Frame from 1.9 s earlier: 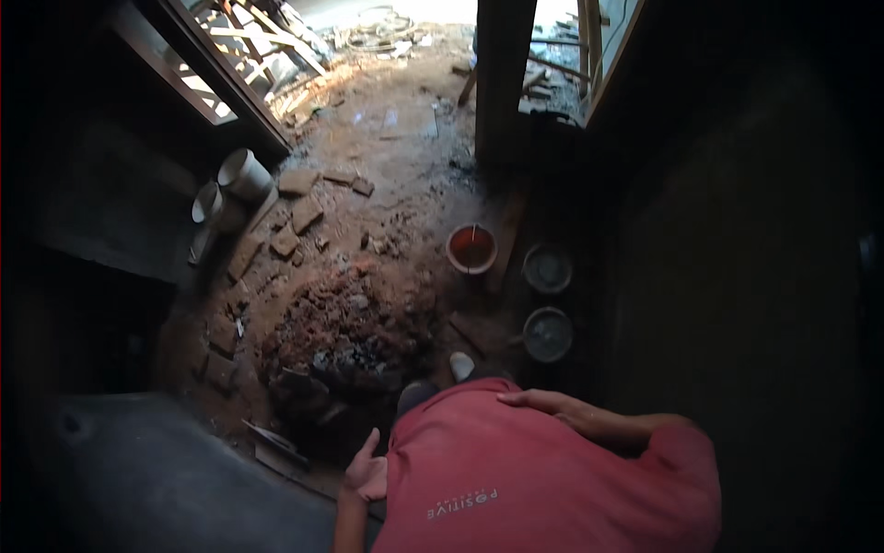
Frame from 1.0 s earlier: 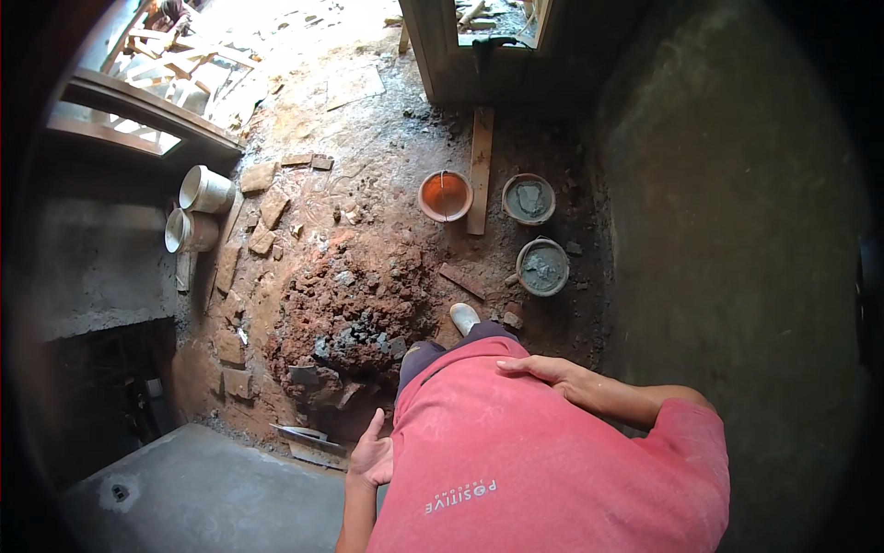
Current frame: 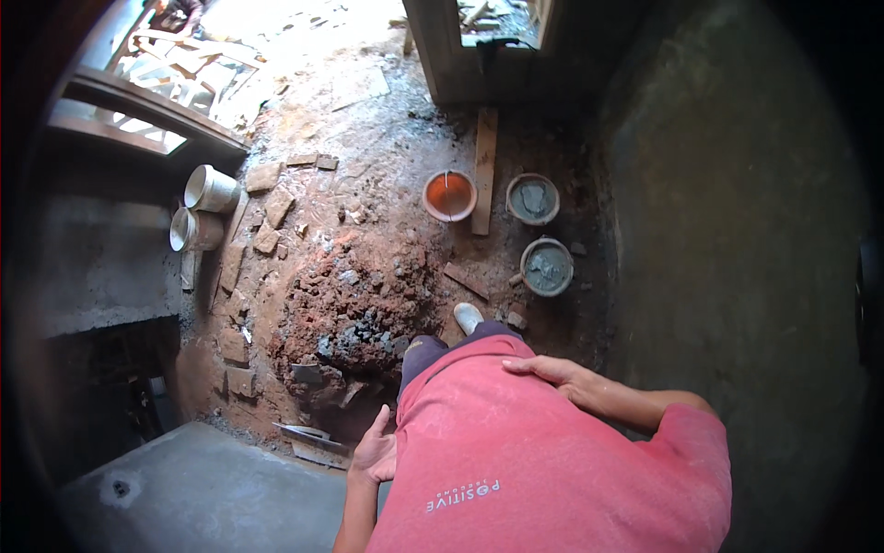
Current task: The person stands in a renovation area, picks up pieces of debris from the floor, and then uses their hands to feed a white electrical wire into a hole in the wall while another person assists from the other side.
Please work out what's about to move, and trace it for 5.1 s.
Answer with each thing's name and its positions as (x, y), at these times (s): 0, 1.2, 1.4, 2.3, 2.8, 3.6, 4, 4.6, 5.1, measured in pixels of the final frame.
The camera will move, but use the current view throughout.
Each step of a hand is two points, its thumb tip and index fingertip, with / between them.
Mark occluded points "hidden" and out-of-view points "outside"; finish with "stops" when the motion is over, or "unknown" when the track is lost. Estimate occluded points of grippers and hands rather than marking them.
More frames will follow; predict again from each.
right hand: (507, 361)/(497, 366) (504, 366)/(495, 372) (504, 366)/(495, 369) (510, 306)/(499, 313) (552, 197)/(543, 205) (518, 7)/(520, 13) outside/(538, 0) outside outside

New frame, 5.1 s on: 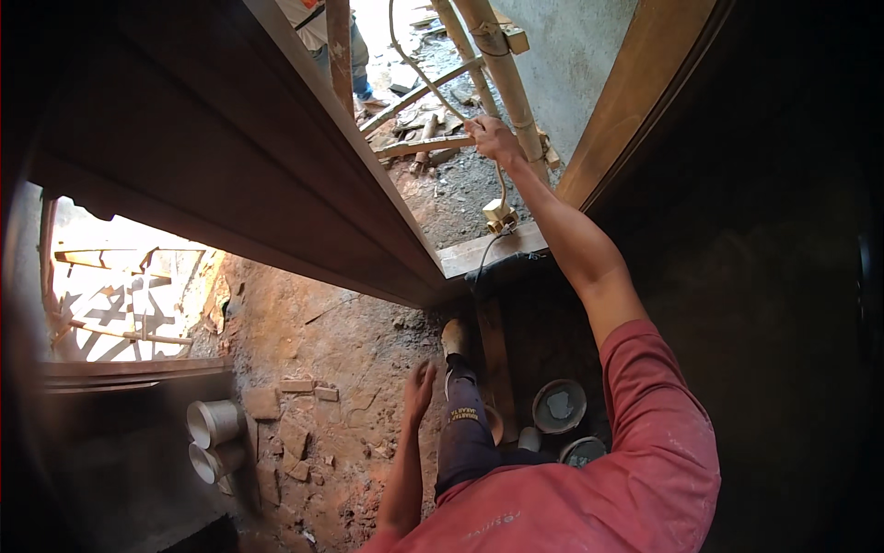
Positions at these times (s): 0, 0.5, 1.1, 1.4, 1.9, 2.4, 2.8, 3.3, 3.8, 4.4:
white electrical cable with socket: (450, 106) (410, 121) (537, 21) (619, 80) (766, 287) (727, 231) (665, 206) (651, 217) (635, 212) (619, 218)
left hand: (434, 367)/(429, 360) (506, 286)/(478, 268) (485, 230)/(500, 234) (521, 193)/(547, 177) (723, 326)/(719, 296) (698, 223)/(693, 223) (653, 163)/(645, 159) (647, 157)/(644, 150) (648, 141)/(620, 133) (622, 162)/(611, 153)
right hand: (466, 119)/(471, 124) (477, 134)/(488, 140) (595, 310)/(606, 312) (627, 354)/(637, 354) (696, 366)/(696, 367) (691, 376)/(698, 358) (630, 450)/(636, 446) (606, 487)/(604, 486) (609, 477)/(608, 475) (603, 488)/(601, 486)

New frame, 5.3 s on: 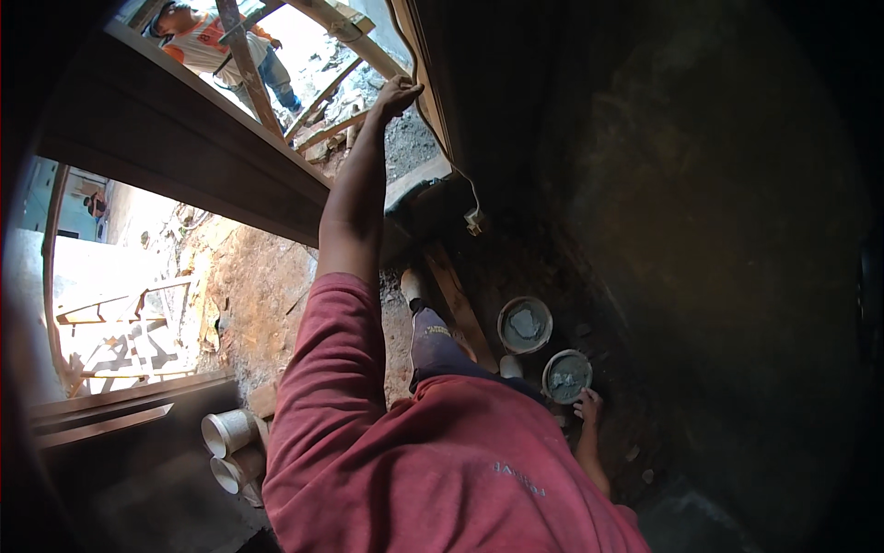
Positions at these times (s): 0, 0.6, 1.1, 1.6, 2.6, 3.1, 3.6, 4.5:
white electrical cable with socket: (417, 97) outside outside outside (398, 28) (432, 83) stops
left hand: (425, 82)/(411, 82) outside outside (431, 29)/(402, 22) (438, 65)/(393, 40) (404, 275)/(396, 272) (434, 495)/(436, 496) (340, 494)/(344, 493)
right hand: (582, 386)/(583, 385) (584, 321)/(583, 326) (576, 237)/(577, 241) (552, 185)/(553, 188) (585, 356)/(583, 360) (610, 359)/(612, 359) (616, 373)/(618, 366) (367, 369)/(367, 364)

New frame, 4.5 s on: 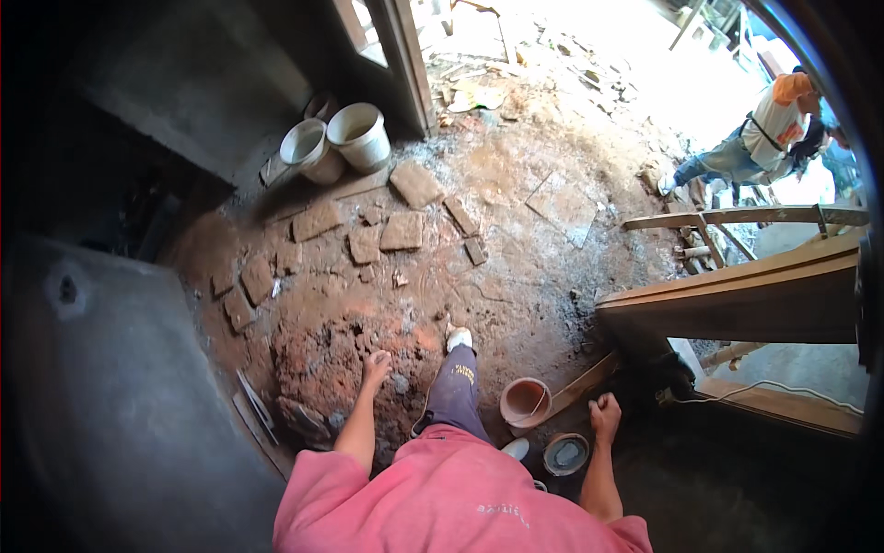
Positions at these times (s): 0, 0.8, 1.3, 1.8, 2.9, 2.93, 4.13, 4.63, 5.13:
left hand: (390, 353)/(386, 351) (355, 399)/(357, 402) (405, 380)/(407, 383) (316, 365)/(326, 372) (206, 292)/(212, 297) (204, 290)/(210, 295) (144, 246)/(147, 248) (137, 243)/(140, 246) (115, 262)/(119, 265)
right hand: (595, 401)/(601, 402) (574, 356)/(577, 358) (463, 162)/(467, 162) (310, 189)/(309, 187) (169, 186)/(171, 185) (165, 186)/(167, 185) (152, 172)/(153, 172) (130, 199)/(132, 198) (127, 208)/(129, 207)

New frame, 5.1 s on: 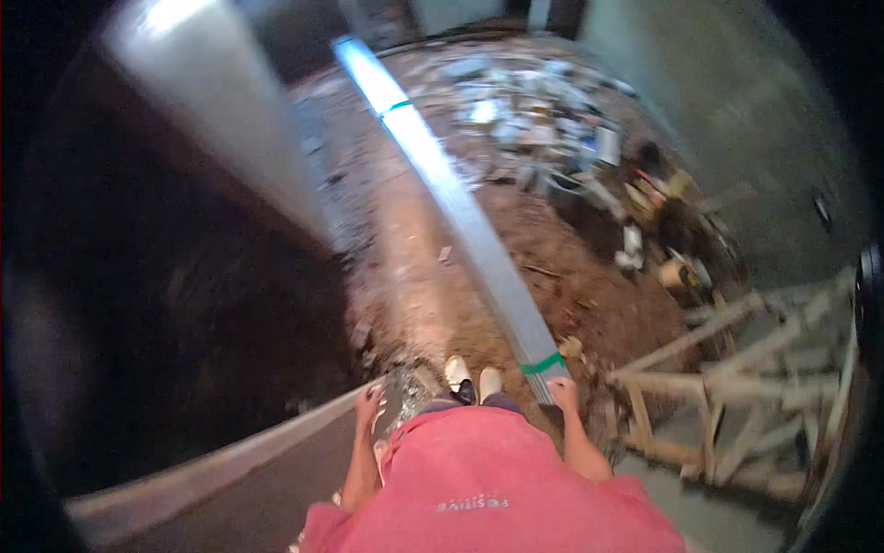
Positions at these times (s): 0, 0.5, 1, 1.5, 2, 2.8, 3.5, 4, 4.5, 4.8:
left hand: (380, 385)/(379, 383) (387, 386)/(381, 388) (392, 319)/(388, 324) (344, 244)/(343, 252) (303, 161)/(296, 167) (303, 130)/(303, 136) (284, 92)/(283, 98) (309, 59)/(310, 64) (295, 102)/(294, 110) (325, 89)/(325, 96)
right hand: (551, 379)/(553, 378) (518, 300)/(519, 301) (509, 189)/(510, 193) (492, 197)/(492, 201) (438, 144)/(441, 146) (391, 66)/(394, 69) (383, 97)/(385, 101) (375, 83)/(378, 87) (401, 80)/(406, 83) (422, 78)/(425, 80)

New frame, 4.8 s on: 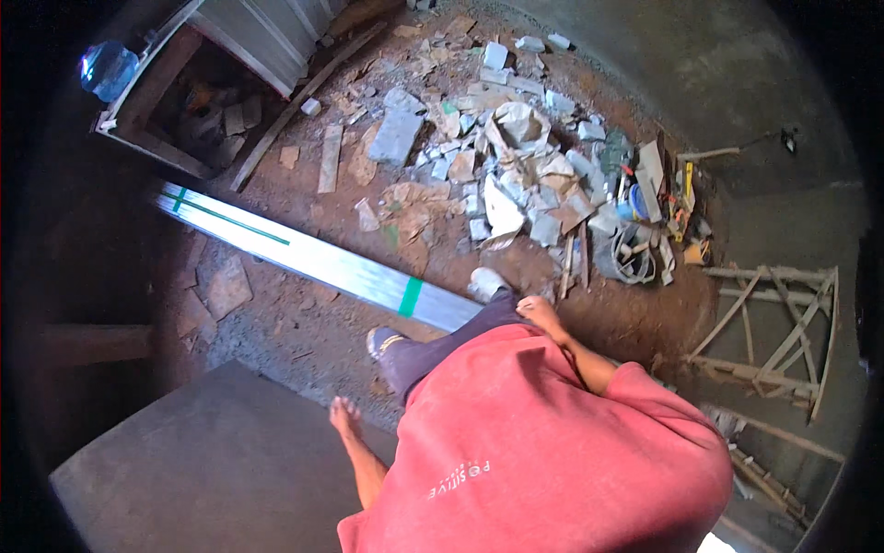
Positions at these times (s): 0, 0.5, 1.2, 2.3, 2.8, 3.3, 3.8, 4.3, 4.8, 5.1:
small grey stone fragment: hidden (460, 233) (460, 243) (541, 177) (655, 135) (684, 176) (659, 148) (596, 102) stops
left hand: (337, 394)/(339, 393) (446, 341)/(433, 339) (442, 350)/(426, 350) (442, 341)/(432, 344) (543, 200)/(537, 203) (620, 135)/(615, 137) (620, 87)/(612, 86) (589, 65)/(580, 65) (568, 73)/(552, 79) (557, 49)/(540, 64)
right hand: (519, 306)/(520, 303) (521, 265)/(521, 264) (457, 262)/(460, 257) (543, 175)/(543, 173) (664, 137)/(663, 133) (685, 178)/(682, 175) (659, 146)/(665, 141) (610, 104)/(611, 100) (610, 100)/(609, 98) (596, 109)/(590, 98)

